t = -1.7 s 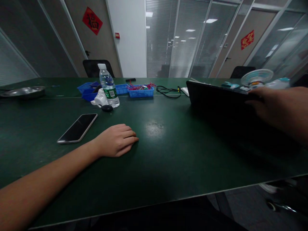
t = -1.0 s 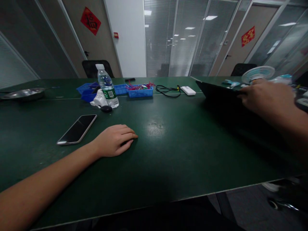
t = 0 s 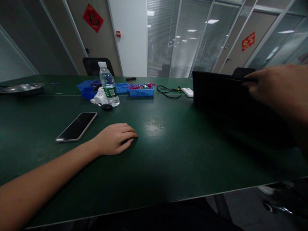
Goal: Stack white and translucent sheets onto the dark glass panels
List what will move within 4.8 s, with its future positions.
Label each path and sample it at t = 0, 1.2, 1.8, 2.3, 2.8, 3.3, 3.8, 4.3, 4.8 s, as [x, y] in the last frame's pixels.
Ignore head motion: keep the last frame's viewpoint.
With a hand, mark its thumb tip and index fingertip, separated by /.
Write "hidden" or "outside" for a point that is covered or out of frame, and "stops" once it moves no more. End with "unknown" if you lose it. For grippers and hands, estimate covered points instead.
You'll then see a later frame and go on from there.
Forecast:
dark glass panel: [233, 104] [225, 97] [213, 103] [220, 96] [172, 127] [157, 123] [162, 126] [156, 125] [156, 123]
glossy white sheet: hidden hidden hidden hidden [225, 117] [225, 117] [225, 117] [235, 120] [236, 120]
right hand: [214, 83]/[215, 79] [205, 81]/[209, 71] [184, 95]/[189, 92] [196, 84]/[201, 82] [157, 141]/[145, 135] [136, 137]/[131, 129] unknown

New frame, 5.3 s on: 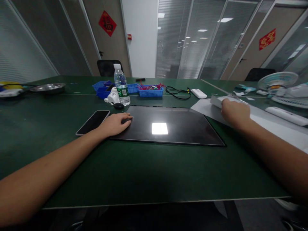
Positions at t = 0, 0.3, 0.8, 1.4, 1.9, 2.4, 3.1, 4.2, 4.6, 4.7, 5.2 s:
glossy white sheet: [257, 119] [235, 123] [206, 127] [184, 126] [176, 126] [173, 126] [168, 128] [166, 125] stops
right hand: [190, 106]/[191, 107] [163, 113]/[169, 115] [151, 126]/[151, 126] [151, 129]/[146, 126] [158, 122]/[157, 120] [154, 125]/[154, 118] [160, 120]/[162, 116] [164, 115]/[174, 116] [168, 116]/[178, 118] [168, 115]/[176, 118] [166, 115]/[168, 116]

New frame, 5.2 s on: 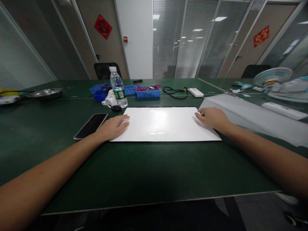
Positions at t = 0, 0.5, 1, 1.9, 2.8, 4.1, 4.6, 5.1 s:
translucent sheet: [247, 115] [247, 115] [248, 114] [190, 119] [168, 119] [160, 123] stops
right hand: [163, 114]/[166, 114] [168, 114]/[165, 113] [179, 108]/[177, 102] [144, 140]/[137, 136] [151, 124]/[149, 123] [148, 142]/[139, 127] stops

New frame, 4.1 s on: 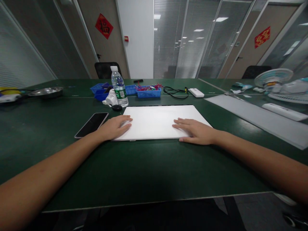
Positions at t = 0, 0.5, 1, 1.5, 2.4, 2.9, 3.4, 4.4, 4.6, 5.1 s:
translucent sheet: [253, 116] [253, 116] [253, 116] [253, 116] [253, 116] [253, 116] [259, 117] [226, 108] [197, 116] [177, 123]
right hand: [148, 141]/[139, 126] [148, 141]/[138, 128] [147, 140]/[138, 128] [149, 139]/[140, 127] [152, 138]/[142, 127] [175, 112]/[174, 105] [188, 112]/[194, 113] [175, 104]/[175, 104] [159, 118]/[158, 117] [150, 139]/[147, 138]

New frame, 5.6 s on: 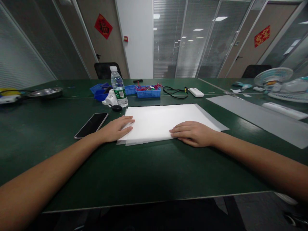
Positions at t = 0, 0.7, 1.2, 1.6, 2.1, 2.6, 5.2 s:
translucent sheet: [168, 123] [164, 122] stops
right hand: [149, 140]/[138, 138] [155, 138]/[143, 132] [151, 138]/[140, 133] [150, 139]/[139, 132] stops

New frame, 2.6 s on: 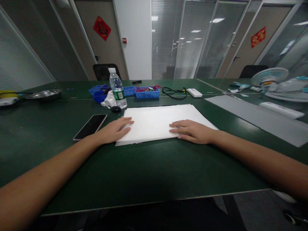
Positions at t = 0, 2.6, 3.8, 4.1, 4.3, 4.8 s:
translucent sheet: [252, 116] hidden [174, 120] [166, 124] [163, 123] [162, 122]
left hand: [98, 129]/[101, 122] [97, 128]/[101, 122] [98, 128]/[101, 122] [99, 127]/[100, 121] [99, 127]/[100, 120] [101, 147]/[107, 125]

